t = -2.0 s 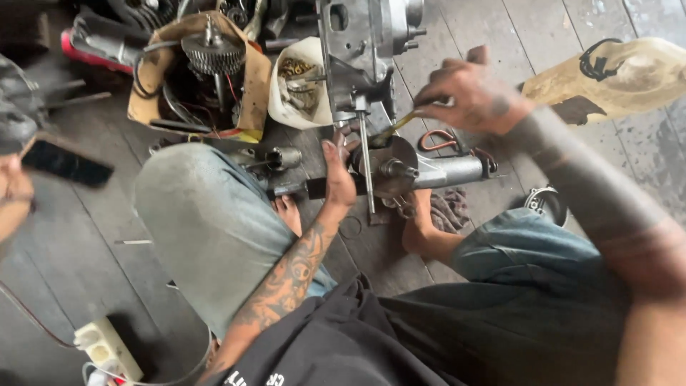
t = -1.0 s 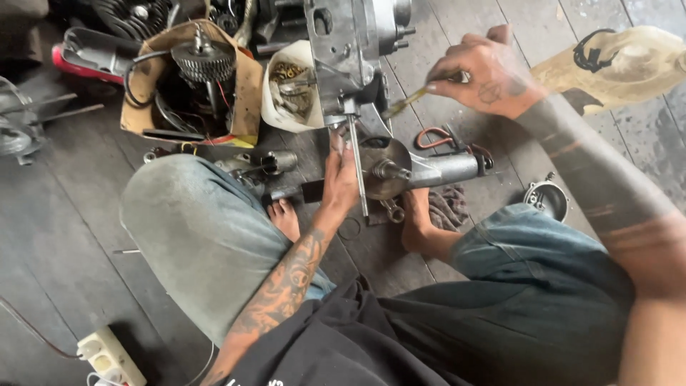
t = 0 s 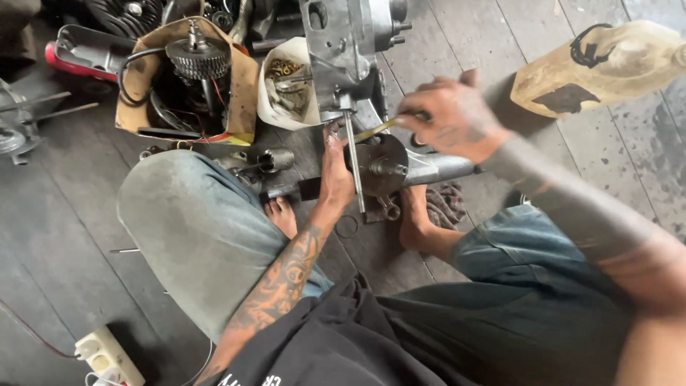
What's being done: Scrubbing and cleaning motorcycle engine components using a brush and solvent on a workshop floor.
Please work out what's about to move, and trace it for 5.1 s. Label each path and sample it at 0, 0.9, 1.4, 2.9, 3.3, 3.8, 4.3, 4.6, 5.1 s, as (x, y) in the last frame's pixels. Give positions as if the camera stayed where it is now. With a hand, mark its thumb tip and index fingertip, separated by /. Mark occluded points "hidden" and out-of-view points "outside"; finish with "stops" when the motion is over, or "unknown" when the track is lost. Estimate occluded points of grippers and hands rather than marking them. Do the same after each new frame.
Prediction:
yellow-handled brush: (384, 127) (390, 126) (405, 125) (383, 125) (389, 118) (399, 123) (394, 122) (388, 126) (396, 122)
left hand: (332, 136)/(346, 120) (337, 133)/(339, 117) (343, 137)/(347, 117) (337, 150)/(335, 123) (331, 150)/(334, 127) (342, 149)/(338, 126) (339, 146)/(361, 136) (338, 147)/(355, 130) (339, 151)/(358, 136)
right hand: (403, 118)/(412, 115) (412, 119)/(420, 123) (427, 116)/(430, 119) (403, 122)/(404, 118) (400, 117)/(404, 113) (421, 117)/(416, 111) (418, 117)/(417, 115) stops

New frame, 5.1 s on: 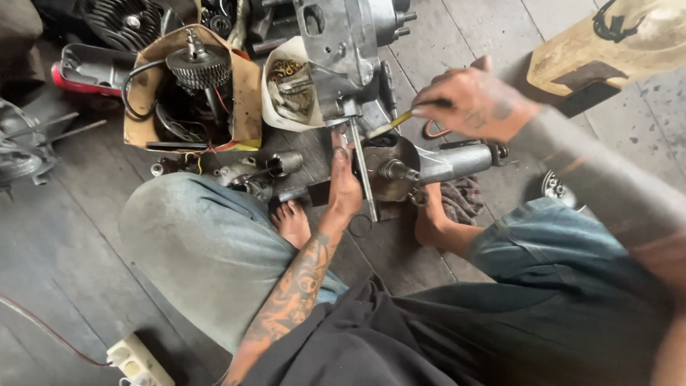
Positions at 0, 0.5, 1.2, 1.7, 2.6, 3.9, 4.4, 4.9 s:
yellow-handled brush: (397, 121) (394, 128) (399, 127) (394, 131) (391, 134) (412, 133) (427, 142) (423, 151)
left hand: (341, 153)/(361, 136) (337, 156)/(348, 133) (340, 155)/(346, 127) (342, 159)/(350, 133) (345, 165)/(353, 132) (371, 157)/(348, 131) (363, 151)/(358, 132) (357, 146)/(360, 132)
right hand: (416, 117)/(416, 116) (416, 122)/(413, 118) (419, 125)/(420, 122) (420, 126)/(418, 121) (412, 129)/(415, 125) (440, 136)/(435, 134) (443, 158)/(436, 152) (444, 166)/(437, 168)

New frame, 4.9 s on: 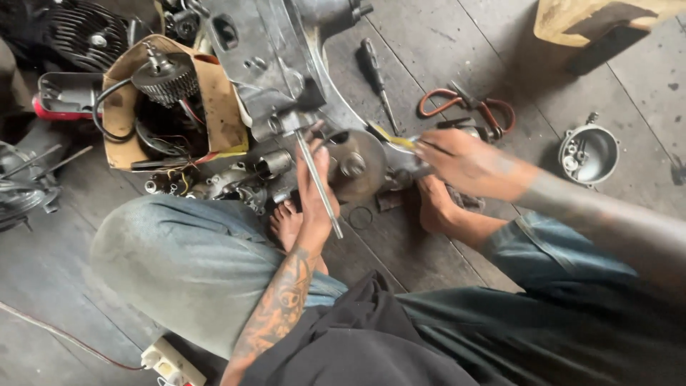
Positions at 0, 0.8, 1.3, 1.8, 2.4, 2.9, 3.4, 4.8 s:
yellow-handled brush: (399, 142) (400, 130) (407, 173) (400, 172) (405, 183) (408, 165) (399, 190) (404, 175)
steel crankshaft with connecting rod: (352, 166) (352, 138) (349, 129) (353, 139) (350, 145) (348, 143) (349, 141) (355, 127)
silver engine crankcase: (273, 64) (281, 44) (285, 30) (319, 31) stops
left hand: (324, 151)/(328, 134) (331, 121)/(329, 103) (330, 113)/(318, 94) (336, 120)/(334, 104) (334, 128)/(337, 108) (331, 131)/(334, 110) (332, 128)/(333, 112) (344, 131)/(330, 104)
right hand: (422, 156)/(419, 157) (406, 136)/(413, 154) (422, 179)/(430, 196) (404, 204)/(401, 165) (407, 217)/(403, 176) (413, 201)/(409, 156) (403, 217)/(398, 173) (409, 199)/(404, 158)

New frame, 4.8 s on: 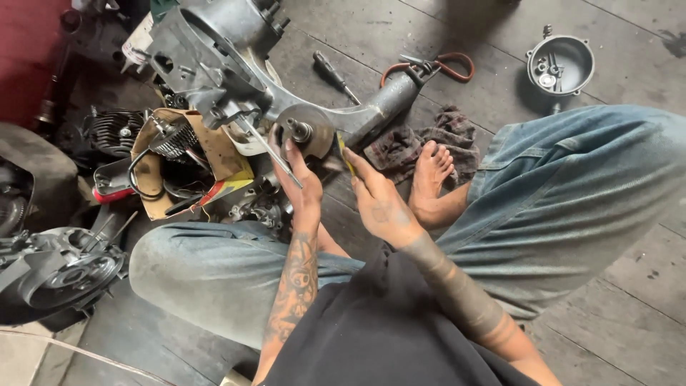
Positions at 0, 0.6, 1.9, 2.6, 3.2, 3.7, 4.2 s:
yellow-handled brush: (346, 155) (345, 152) (359, 155) (358, 156) (357, 160) (353, 138) (362, 161)
steel crankshaft with connecting rod: (303, 134) (304, 134) (312, 134) (311, 140) (310, 146) (314, 143) (314, 140)
left hand: (291, 140)/(278, 124) (291, 136)/(280, 123) (338, 163)/(287, 120) (342, 156)/(287, 122) (343, 163)/(289, 124) (344, 163)/(293, 120) (339, 162)/(293, 118)
right hand: (356, 173)/(343, 142) (351, 178)/(339, 149) (372, 178)/(360, 151) (373, 170)/(360, 147) (367, 174)/(356, 149) (367, 159)/(355, 136) (374, 171)/(363, 148)

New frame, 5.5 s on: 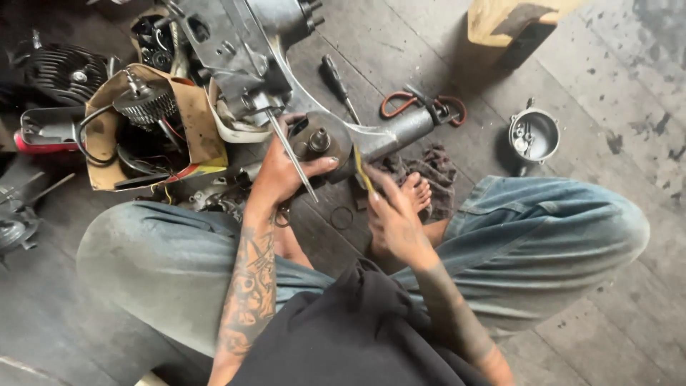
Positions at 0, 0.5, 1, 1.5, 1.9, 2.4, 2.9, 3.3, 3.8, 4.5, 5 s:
yellow-handled brush: (363, 173) (360, 153) (363, 169) (357, 149) (356, 143) (353, 171) (354, 156) (350, 168) (347, 143) (359, 149) (359, 162)
left hand: (340, 167)/(306, 116) (338, 168)/(305, 117) (337, 166)/(304, 117) (339, 159)/(304, 113) (337, 157)/(300, 117) (336, 144)/(291, 116) (337, 142)/(290, 119) (334, 139)/(287, 116) (338, 137)/(293, 118) (331, 145)/(292, 113) (329, 152)/(297, 110)
right hand: (371, 195)/(366, 169) (370, 182)/(362, 157) (369, 192)/(364, 165) (361, 175)/(357, 148) (363, 170)/(357, 145) (357, 190)/(354, 160) (355, 181)/(355, 148) (352, 187)/(353, 155) (355, 163)/(351, 138) (364, 175)/(358, 149) (363, 182)/(356, 155)

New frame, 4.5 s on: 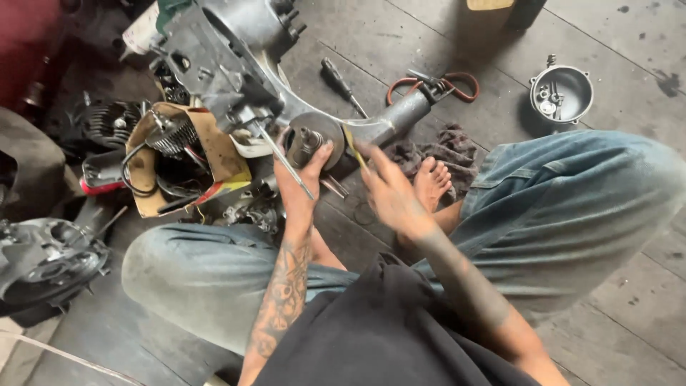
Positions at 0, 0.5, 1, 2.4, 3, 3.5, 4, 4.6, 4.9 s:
yellow-handled brush: (355, 150) (356, 162) (351, 140) (356, 157) (351, 143) (355, 162) (347, 137) stops
left hand: (329, 151)/(289, 128) (329, 157)/(293, 124) (329, 152)/(293, 119) (323, 157)/(291, 129) (316, 156)/(283, 130) (317, 162)/(285, 136) (323, 163)/(285, 130) (333, 158)/(292, 124) (332, 159)/(294, 121)
right hand: (364, 174)/(354, 150) (362, 181)/(353, 157) (363, 170)/(352, 148) (365, 174)/(354, 154) (360, 165)/(350, 142) (364, 185)/(354, 158) (356, 159)/(348, 136) (357, 160)/(346, 135) (363, 164)/(353, 142)

